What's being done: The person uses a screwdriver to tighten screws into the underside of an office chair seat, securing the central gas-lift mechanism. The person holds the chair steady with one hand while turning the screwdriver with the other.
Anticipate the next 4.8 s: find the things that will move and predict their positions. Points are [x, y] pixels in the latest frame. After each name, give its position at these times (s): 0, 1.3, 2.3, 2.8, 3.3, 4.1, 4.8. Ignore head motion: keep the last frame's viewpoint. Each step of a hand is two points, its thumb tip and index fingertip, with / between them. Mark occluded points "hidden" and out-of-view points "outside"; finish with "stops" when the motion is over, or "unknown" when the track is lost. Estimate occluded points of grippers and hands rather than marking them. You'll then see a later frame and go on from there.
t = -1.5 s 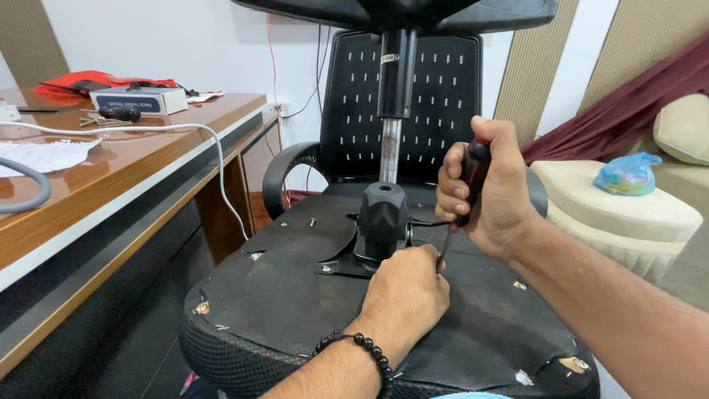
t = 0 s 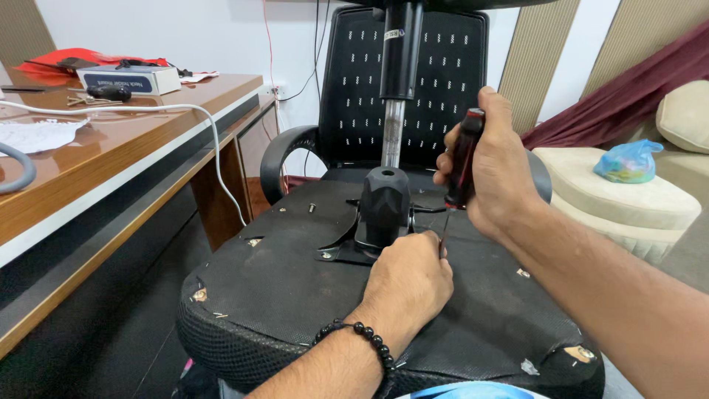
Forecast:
red and black screwdriver: [459, 181] [480, 183] [458, 180] [460, 182] [445, 176] [439, 185] [449, 176]
right hand: [490, 86]/[458, 139] [516, 95]/[493, 138] [475, 98]/[463, 137] [485, 101]/[451, 126] [467, 94]/[436, 122] [434, 98]/[423, 142] [468, 81]/[446, 142]

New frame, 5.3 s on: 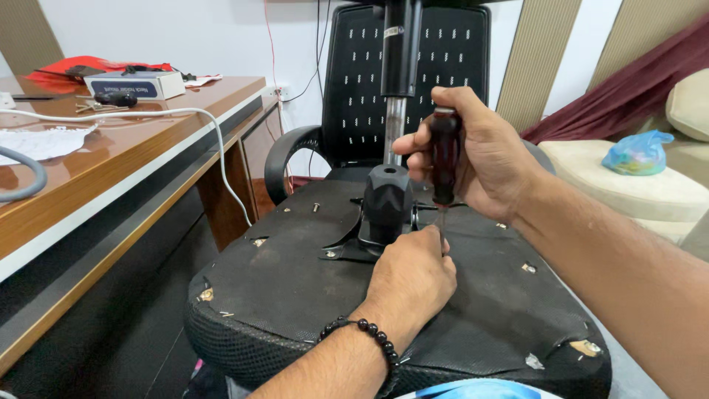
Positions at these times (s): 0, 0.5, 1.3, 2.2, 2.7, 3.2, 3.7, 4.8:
red and black screwdriver: [444, 175] [470, 180] [470, 172] [467, 177] [462, 175] [462, 176] [461, 182] [473, 181]
right hand: [444, 91]/[430, 136] [469, 95]/[469, 129] [492, 90]/[475, 128] [488, 75]/[475, 135] [492, 75]/[463, 127] [490, 87]/[466, 136] [487, 83]/[460, 120] [484, 94]/[472, 142]

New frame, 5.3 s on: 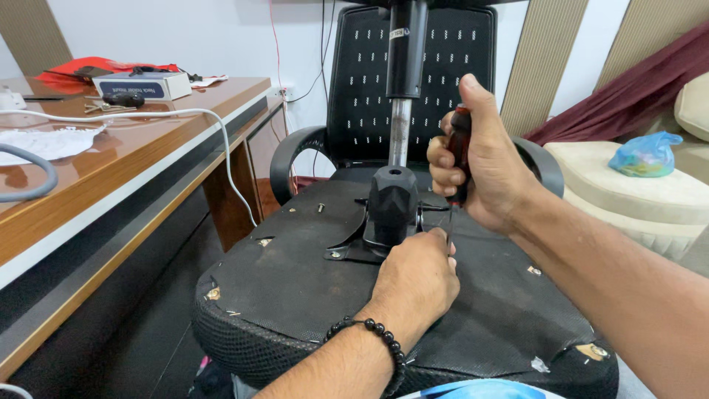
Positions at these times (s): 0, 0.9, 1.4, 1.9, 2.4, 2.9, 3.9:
red and black screwdriver: [460, 177] [455, 181] [473, 183] [467, 175] [488, 185] [471, 175] [454, 175]
right hand: [472, 79]/[454, 134] [475, 96]/[454, 142] [528, 92]/[471, 145] [495, 88]/[465, 142] [536, 93]/[499, 156] [518, 86]/[466, 145] [464, 131]/[446, 131]

